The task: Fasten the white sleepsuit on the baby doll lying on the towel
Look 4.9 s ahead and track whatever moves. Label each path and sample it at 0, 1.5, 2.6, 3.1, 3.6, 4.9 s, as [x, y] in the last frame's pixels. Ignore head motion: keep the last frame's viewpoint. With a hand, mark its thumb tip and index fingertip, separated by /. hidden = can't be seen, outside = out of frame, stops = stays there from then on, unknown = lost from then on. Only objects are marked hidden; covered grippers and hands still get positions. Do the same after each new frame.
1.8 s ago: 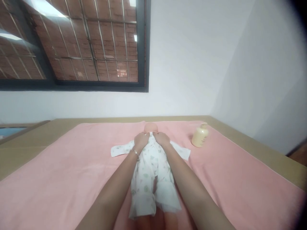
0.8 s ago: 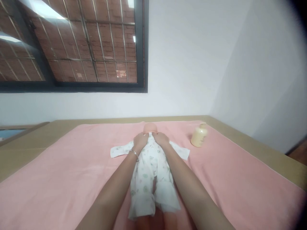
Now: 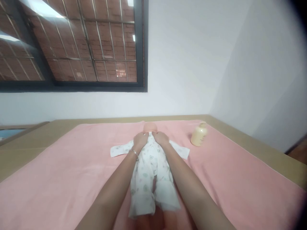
right hand: [154, 132]/[155, 136] [154, 132]/[155, 136] [150, 131]/[154, 138] stops

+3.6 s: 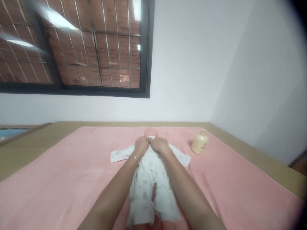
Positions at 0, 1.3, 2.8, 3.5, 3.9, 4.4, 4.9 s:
right hand: [149, 137]/[153, 143] [150, 136]/[155, 140] [157, 138]/[156, 142] stops

